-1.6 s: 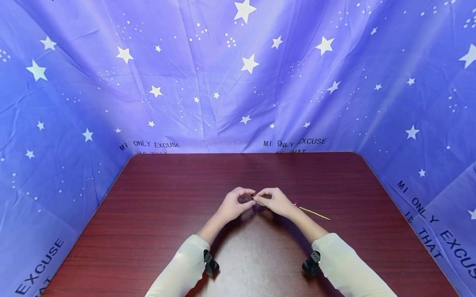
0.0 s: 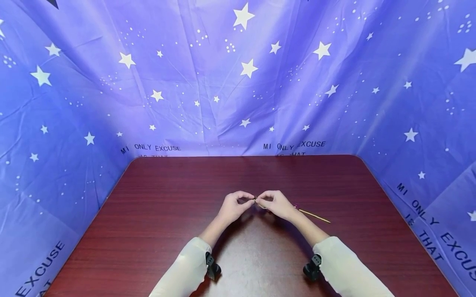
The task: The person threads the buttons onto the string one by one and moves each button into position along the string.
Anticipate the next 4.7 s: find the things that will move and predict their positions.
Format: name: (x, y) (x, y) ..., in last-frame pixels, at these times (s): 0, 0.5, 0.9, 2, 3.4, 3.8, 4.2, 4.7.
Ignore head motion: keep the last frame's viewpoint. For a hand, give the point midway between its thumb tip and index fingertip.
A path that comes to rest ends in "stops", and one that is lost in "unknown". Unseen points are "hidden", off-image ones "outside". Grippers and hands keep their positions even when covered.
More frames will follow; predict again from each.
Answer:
olive-green button: (255, 200) (255, 200) (255, 200) (256, 201) (265, 201) stops
right hand: (260, 202) (259, 203) (259, 204) (257, 205) (266, 203) stops

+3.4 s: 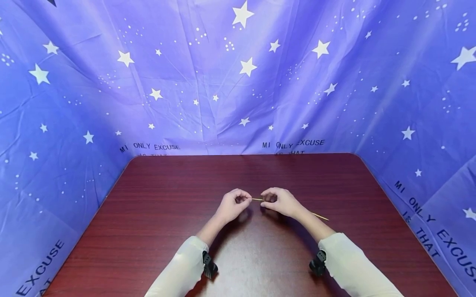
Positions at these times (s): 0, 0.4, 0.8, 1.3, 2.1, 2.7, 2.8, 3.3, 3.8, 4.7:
right hand: (265, 201) (267, 200) (267, 201) (268, 203) (266, 202) (268, 204) (269, 205) (268, 206) (281, 202) (312, 211)

